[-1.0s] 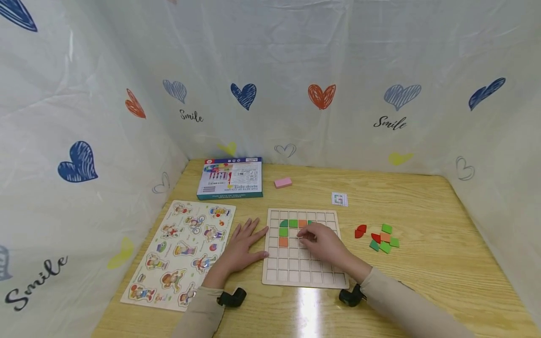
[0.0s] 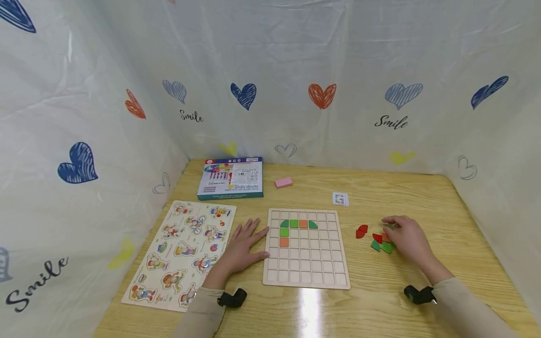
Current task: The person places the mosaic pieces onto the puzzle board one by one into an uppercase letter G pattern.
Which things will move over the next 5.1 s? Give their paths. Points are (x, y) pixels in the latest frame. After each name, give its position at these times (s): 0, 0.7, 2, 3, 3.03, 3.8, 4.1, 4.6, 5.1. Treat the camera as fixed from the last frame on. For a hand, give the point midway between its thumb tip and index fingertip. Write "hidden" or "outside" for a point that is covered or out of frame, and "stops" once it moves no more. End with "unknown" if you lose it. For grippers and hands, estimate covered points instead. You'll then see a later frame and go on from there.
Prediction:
light green square tile: (388, 226) (388, 229) (386, 229) (353, 227) (349, 227) (284, 250) stops
right hand: (383, 228) (391, 232) (388, 232) (352, 227) (348, 228) (282, 250) (280, 254) (279, 257) (285, 254)

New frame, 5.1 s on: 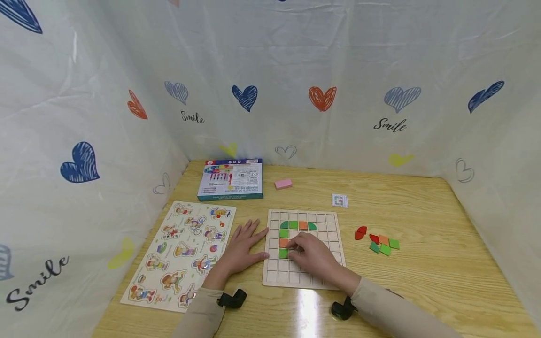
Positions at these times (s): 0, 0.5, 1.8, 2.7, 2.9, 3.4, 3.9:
red quarter-circle tile: (358, 236) hidden (356, 238) (315, 245) (298, 254) (282, 265) (282, 264)
right hand: (285, 255) (323, 238) (355, 240) (314, 247) (296, 256) (280, 267) (279, 266)

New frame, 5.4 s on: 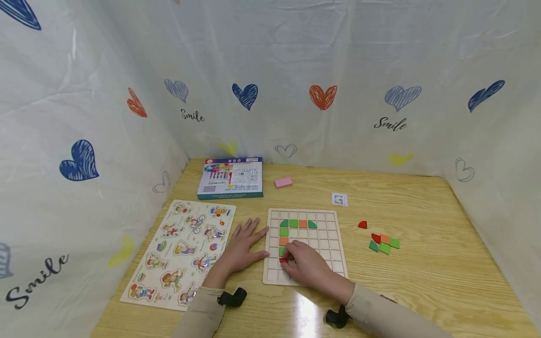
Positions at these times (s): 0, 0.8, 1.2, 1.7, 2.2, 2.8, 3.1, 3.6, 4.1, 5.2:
light green square tile: (395, 243) (395, 243) (395, 243) (395, 243) (396, 242) (385, 236) (355, 244) (306, 257) (293, 264) (294, 263)
right hand: (281, 264) (338, 245) (363, 245) (389, 243) (396, 245) (388, 238) (356, 245) (306, 259) (292, 265) (309, 256)

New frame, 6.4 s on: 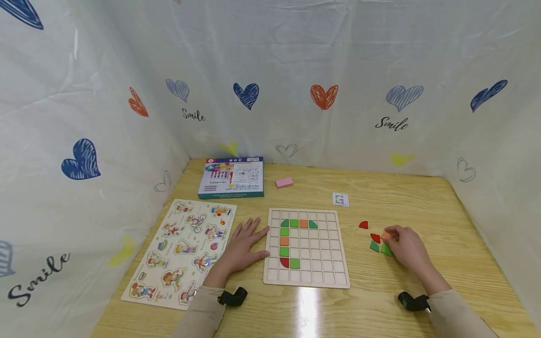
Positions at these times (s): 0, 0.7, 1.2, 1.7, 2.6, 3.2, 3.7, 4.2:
orange square tile: (385, 236) (375, 232) (325, 253) (306, 262) stops
right hand: (385, 237) (371, 232) (322, 254) (302, 266) (303, 266) (343, 248) (371, 245) (371, 248)

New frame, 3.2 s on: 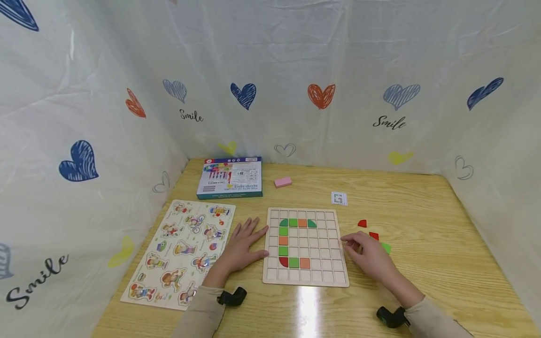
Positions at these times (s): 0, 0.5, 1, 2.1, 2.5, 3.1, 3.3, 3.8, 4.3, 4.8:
dark green quarter-circle tile: hidden hidden (374, 243) (322, 259) (315, 262) stops
right hand: (341, 246) (369, 244) (370, 247) (321, 260) (312, 265) (311, 267) (311, 267) (317, 261) (351, 243) (381, 244)

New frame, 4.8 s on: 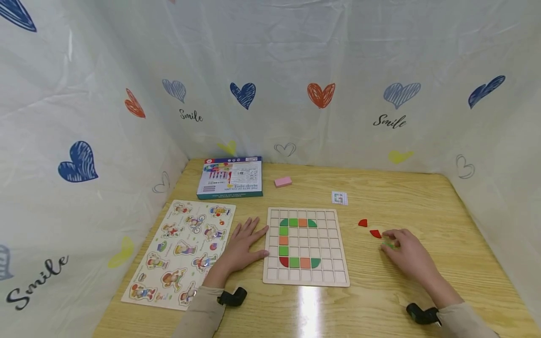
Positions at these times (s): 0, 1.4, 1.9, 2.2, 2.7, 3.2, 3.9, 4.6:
light green square tile: (388, 245) (322, 250) (315, 252) stops
right hand: (382, 244) (323, 251) (314, 254) (313, 256) (318, 252) (350, 240) (375, 236) (375, 237)

